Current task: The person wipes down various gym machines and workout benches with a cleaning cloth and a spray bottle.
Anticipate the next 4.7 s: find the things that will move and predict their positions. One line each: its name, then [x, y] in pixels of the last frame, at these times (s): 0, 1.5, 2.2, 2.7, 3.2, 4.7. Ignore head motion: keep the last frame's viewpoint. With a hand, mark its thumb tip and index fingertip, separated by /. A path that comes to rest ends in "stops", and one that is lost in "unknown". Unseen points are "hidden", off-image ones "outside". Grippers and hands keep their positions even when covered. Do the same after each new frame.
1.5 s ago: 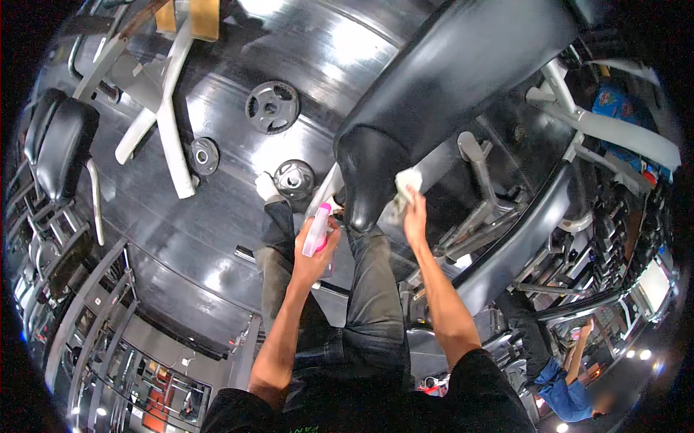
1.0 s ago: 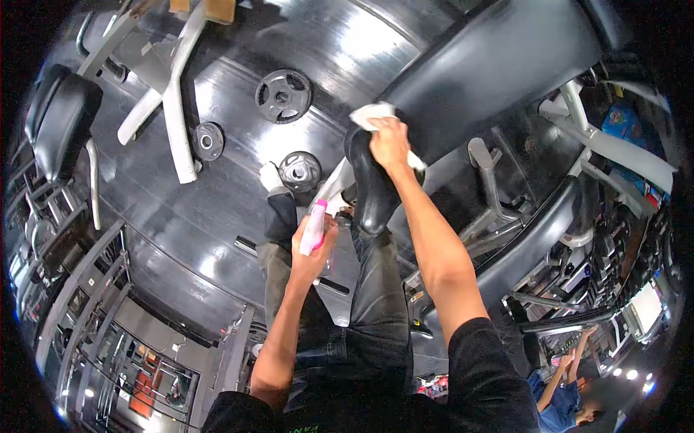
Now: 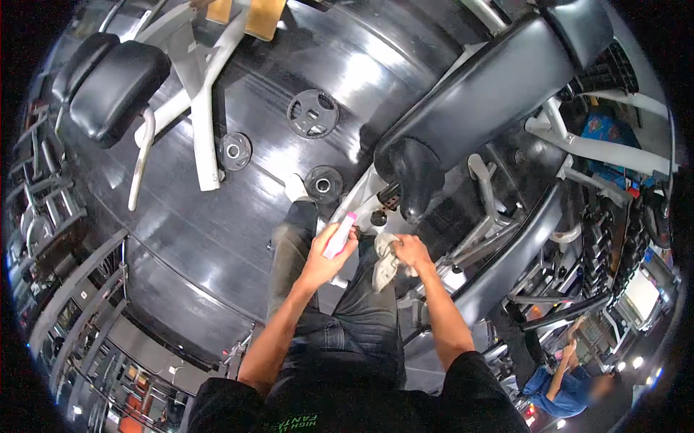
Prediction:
clear spray bottle with pink nozzle: [339, 237] [378, 344] [325, 309] [316, 306] [328, 304] [307, 315]
off-white cleaning cloth: [385, 260] [407, 217] [343, 216] [364, 253] [382, 190] [327, 258]
left hand: [354, 242]/[352, 233] [393, 342]/[387, 335] [334, 308]/[330, 303] [325, 305]/[321, 300] [339, 303]/[335, 298] [317, 313]/[313, 308]
right hand: [396, 241]/[396, 237] [411, 214]/[412, 203] [357, 227]/[346, 217] [376, 249]/[375, 240] [389, 207]/[383, 198] [328, 267]/[330, 257]

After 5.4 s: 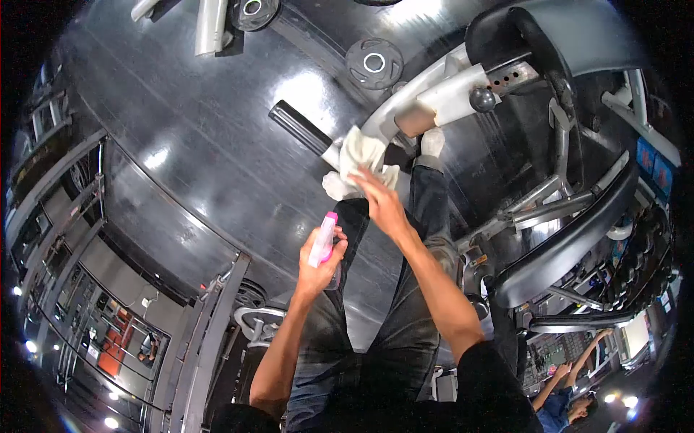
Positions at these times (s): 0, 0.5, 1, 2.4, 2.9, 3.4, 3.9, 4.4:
clear spray bottle with pink nozzle: [324, 244] [315, 249] [300, 274] outside [66, 377] hidden hidden hidden
off-white cleaning cloth: [362, 158] [435, 215] [291, 112] outside hidden hidden hidden hidden
left hand: [342, 243]/[338, 229] [337, 249]/[330, 234] [320, 270]/[312, 259] outside [61, 379]/[55, 367] unknown
right hand: [370, 192]/[353, 177] [423, 233]/[429, 210] [319, 153]/[290, 136] outside unknown

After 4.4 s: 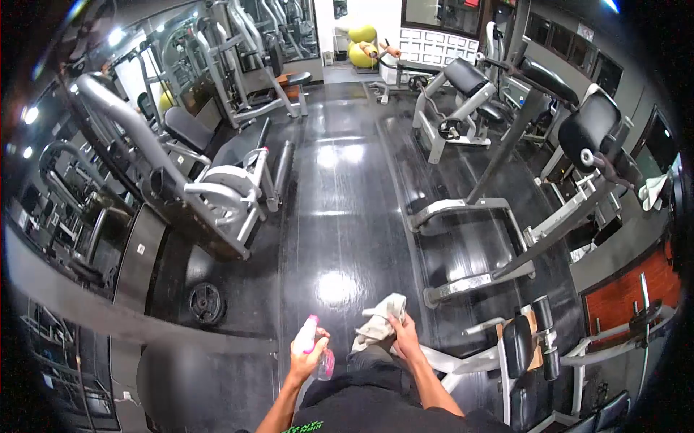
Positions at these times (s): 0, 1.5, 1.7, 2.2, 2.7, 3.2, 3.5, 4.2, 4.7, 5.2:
clear spray bottle with pink nozzle: [311, 341] [360, 96] [350, 94] [335, 67] [327, 61] [319, 55] [323, 45] [321, 40] [305, 41] [295, 42]
off-white cleaning cloth: [381, 323] [396, 107] [388, 89] [366, 93] [365, 73] [344, 52] [356, 57] [348, 40] [307, 40] [285, 40]
left hand: [325, 340]/[321, 329] [366, 96]/[364, 93] [356, 93]/[353, 91] [340, 67]/[339, 65] [332, 61]/[330, 61] [323, 54]/[321, 54] [327, 45]/[325, 45] [324, 39]/[321, 40] [306, 40]/[303, 41] [295, 42]/[292, 42]
right hand: [389, 317]/[385, 309] [405, 108]/[400, 106] [396, 88]/[394, 88] [371, 91]/[370, 92] [367, 71]/[367, 73] [348, 52]/[349, 53] [358, 56]/[360, 56] [349, 38]/[349, 39] [309, 37]/[307, 38] [285, 39]/[284, 40]

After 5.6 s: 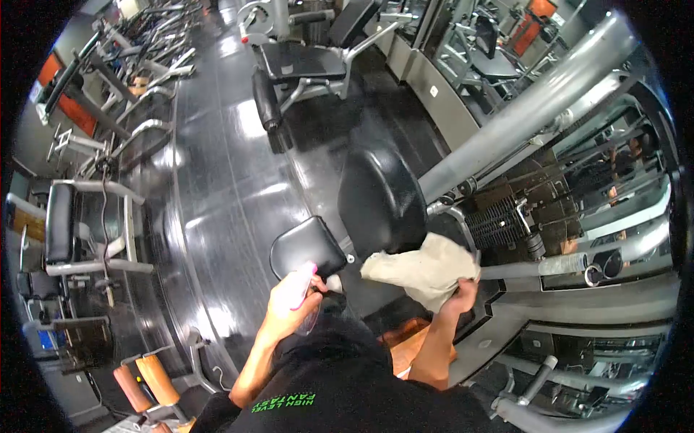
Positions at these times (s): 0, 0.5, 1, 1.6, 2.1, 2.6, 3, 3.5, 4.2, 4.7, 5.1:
clear spray bottle with pink nozzle: [299, 290] [327, 256] [356, 244] [442, 286] [499, 258] [518, 234] [515, 237] [537, 215] [549, 229] [583, 183] [576, 185]
off-white cleaning cloth: [427, 271] [436, 233] [449, 193] [438, 193] [475, 229] [502, 214] [506, 210] [524, 196] [547, 160] [605, 102] [590, 78]
left hand: [319, 299]/[317, 268] [351, 271]/[351, 248] [389, 243]/[376, 225] [459, 265]/[437, 257] [509, 245]/[496, 236] [527, 227]/[516, 216] [525, 222]/[512, 215] [543, 202]/[529, 196] [552, 211]/[541, 210] [591, 172]/[576, 158] [582, 174]/[570, 159]
right hand: [458, 280]/[461, 253] [473, 211]/[454, 208] [475, 154]/[461, 163] [454, 171]/[423, 161] [487, 217]/[484, 221] [506, 212]/[501, 208] [519, 196]/[519, 187] [531, 204]/[517, 188] [559, 165]/[535, 133] [602, 100]/[620, 92] [575, 82]/[603, 85]

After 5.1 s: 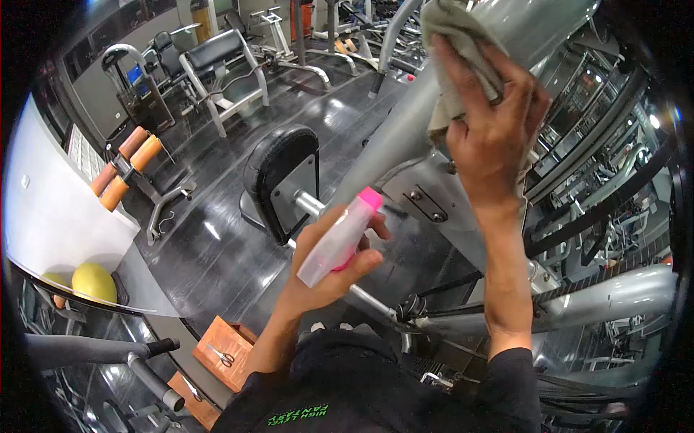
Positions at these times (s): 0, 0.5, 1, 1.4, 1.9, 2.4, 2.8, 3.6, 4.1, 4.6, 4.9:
clear spray bottle with pink nozzle: [339, 240] [332, 254] [337, 273] [344, 303] [359, 306] [358, 301] [352, 293] [331, 313] [314, 318] [316, 317] [327, 315]
off-white cleaning cloth: [464, 65] [505, 55] [548, 64] [459, 90] [433, 124] [479, 81] [468, 83] [461, 123] [423, 155] [434, 181] [442, 180]
left hand: [387, 260]/[379, 213] [378, 270]/[370, 228] [381, 288]/[373, 246] [378, 320]/[378, 253] [407, 321]/[376, 274] [398, 308]/[376, 270] [389, 300]/[371, 267] [365, 315]/[349, 285] [349, 319]/[336, 294] [349, 318]/[336, 293] [361, 317]/[349, 294]
right hand: [471, 102]/[439, 43] [490, 54]/[510, 4] [555, 21]/[586, 10] [452, 111]/[472, 72] [433, 147]/[449, 111] [466, 100]/[494, 66] [460, 98]/[487, 60] [455, 136]/[478, 103] [435, 174]/[434, 143] [462, 186]/[452, 160] [454, 191]/[452, 162]

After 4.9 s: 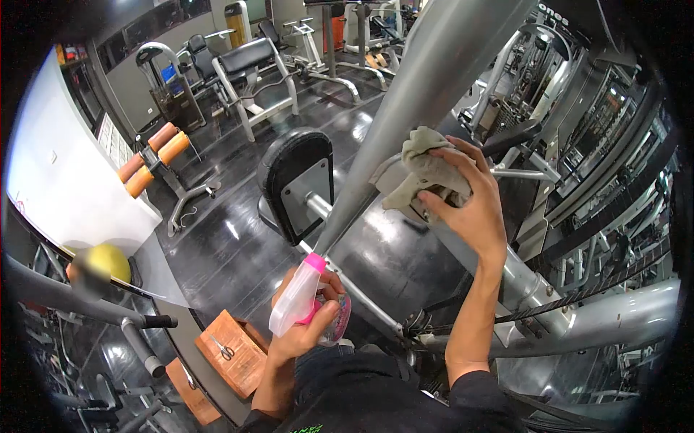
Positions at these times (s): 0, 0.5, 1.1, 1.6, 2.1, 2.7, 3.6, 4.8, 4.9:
clear spray bottle with pink nozzle: [303, 299] [302, 296] [311, 291] [318, 290] [327, 288] [340, 282] [324, 299] [326, 285] [327, 284]
off-white cleaning cloth: [428, 173] [441, 161] [425, 169] [423, 170] [487, 215] [476, 238] [444, 199] [464, 205] [463, 196]
left hand: [335, 305]/[328, 282] [335, 301]/[328, 279] [344, 296]/[335, 273] [351, 297]/[343, 272] [361, 296]/[352, 267] [370, 291]/[365, 265] [356, 307]/[349, 279] [357, 295]/[348, 272] [359, 294]/[352, 270]
right hand: [442, 186]/[437, 154] [451, 162]/[462, 139] [444, 178]/[452, 146] [442, 178]/[457, 144] [508, 213]/[538, 200] [493, 204]/[501, 200] [455, 174]/[466, 158] [478, 168]/[488, 157] [471, 164]/[487, 146]

